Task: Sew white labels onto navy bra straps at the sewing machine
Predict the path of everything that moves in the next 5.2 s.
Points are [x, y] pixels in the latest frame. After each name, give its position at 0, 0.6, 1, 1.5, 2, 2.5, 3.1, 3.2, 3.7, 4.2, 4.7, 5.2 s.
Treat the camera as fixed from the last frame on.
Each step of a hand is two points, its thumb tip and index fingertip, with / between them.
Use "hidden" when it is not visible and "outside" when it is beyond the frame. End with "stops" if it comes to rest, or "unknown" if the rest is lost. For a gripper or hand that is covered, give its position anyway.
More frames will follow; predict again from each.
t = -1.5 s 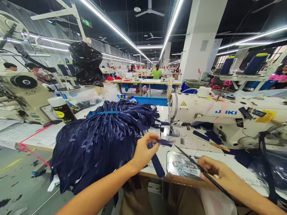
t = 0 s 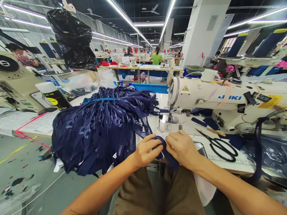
black-handled scissors: [218, 146] [218, 146] [207, 138] [216, 145] [186, 153] [193, 145] [214, 145] [209, 141] [213, 149] stops
navy bra strap: [161, 146] [162, 149] [156, 146] [156, 149] [156, 148] [157, 148] [157, 149] [158, 149] [151, 149] [148, 150] [150, 151] [151, 151]
left hand: [157, 150]/[162, 149] [159, 150]/[164, 151] [149, 149]/[156, 150] [150, 150]/[155, 151] [152, 148]/[156, 149] [153, 151]/[156, 151] [152, 150]/[157, 152] [153, 150]/[158, 152] [143, 149]/[143, 146] [151, 152]/[154, 152] [152, 153]/[151, 163] [153, 153]/[156, 158]
right hand: [171, 137]/[172, 144] [169, 141]/[168, 148] [208, 140]/[213, 145] [220, 148]/[222, 150] [182, 154]/[188, 150] [190, 147]/[194, 144] [214, 146]/[219, 148] [206, 144]/[208, 146] [154, 149]/[159, 155] [158, 151]/[157, 154] [157, 152]/[157, 158] [165, 139]/[165, 144]

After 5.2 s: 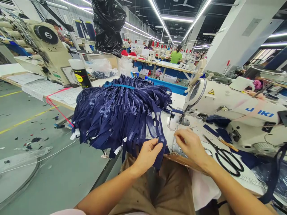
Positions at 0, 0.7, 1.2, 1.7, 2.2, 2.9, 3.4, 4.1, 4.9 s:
black-handled scissors: [224, 157] [224, 157] [224, 157] [224, 157] [224, 157] [224, 157] [218, 156] [210, 154] [191, 148]
navy bra strap: [162, 142] [165, 144] [163, 141] [162, 140] [163, 140] [166, 141] [165, 138] [169, 138] [166, 137]
left hand: [165, 144]/[165, 149] [166, 147]/[161, 155] [168, 144]/[169, 146] [166, 145]/[167, 144] [166, 143]/[166, 146] [169, 144]/[168, 148] [168, 140]/[167, 143] [170, 141]/[171, 144] [168, 139]/[168, 144]
right hand: [177, 135]/[177, 139] [175, 138]/[175, 146] [165, 136]/[170, 144] [164, 135]/[167, 142] [170, 135]/[170, 141] [177, 137]/[176, 143] unknown

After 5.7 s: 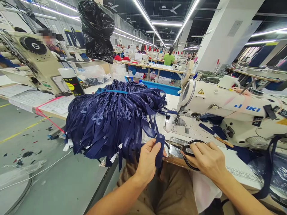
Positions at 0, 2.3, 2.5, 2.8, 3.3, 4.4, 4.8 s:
black-handled scissors: [188, 151] hidden hidden hidden [217, 161] stops
navy bra strap: [160, 140] hidden hidden hidden [152, 145] [158, 144] [160, 143]
wooden-handled awl: [222, 142] hidden hidden hidden hidden hidden [163, 164]

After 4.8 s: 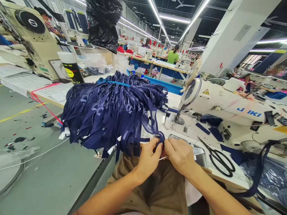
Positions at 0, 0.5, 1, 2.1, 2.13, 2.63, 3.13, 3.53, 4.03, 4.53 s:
navy bra strap: [160, 139] [159, 141] [160, 139] [157, 139] [157, 139] [158, 139] [156, 139] [151, 138] [154, 128] [153, 126]
wooden-handled awl: [165, 158] [169, 149] [163, 165] [170, 175] [171, 174] [167, 147] [165, 147] [190, 142] [209, 138] [222, 136]
left hand: [163, 144]/[162, 150] [162, 141]/[162, 147] [162, 145]/[160, 153] [160, 140]/[159, 146] [159, 140]/[160, 145] [160, 141]/[162, 144] [158, 139]/[158, 144] [150, 139]/[149, 146] [128, 122]/[129, 124] [171, 100]/[170, 101]
right hand: [167, 144]/[167, 149] [170, 144]/[166, 145] [165, 152]/[165, 160] [163, 154]/[162, 160] [162, 156]/[162, 162] [164, 141]/[163, 142] [166, 147]/[163, 148] [166, 146]/[166, 151] [198, 133]/[198, 131] [204, 144]/[203, 142]

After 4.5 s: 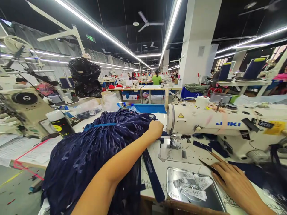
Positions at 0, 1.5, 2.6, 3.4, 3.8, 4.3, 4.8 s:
black-handled scissors: [212, 170] [232, 185] [218, 179] [230, 186] [232, 187] [238, 187] [237, 186]
navy bra strap: [149, 164] [140, 155] [139, 145] [140, 183] [147, 194] [157, 184] [157, 184]
left hand: [160, 129]/[160, 129] [136, 152]/[130, 156] [134, 152]/[135, 138] [146, 173]/[142, 173] outside/[155, 205] outside/[130, 184] outside
right hand: [212, 172]/[212, 169] [236, 193]/[237, 191] [217, 184]/[219, 177] [228, 189]/[231, 184] [229, 190]/[232, 185] [234, 192]/[240, 190] [234, 187]/[243, 190]

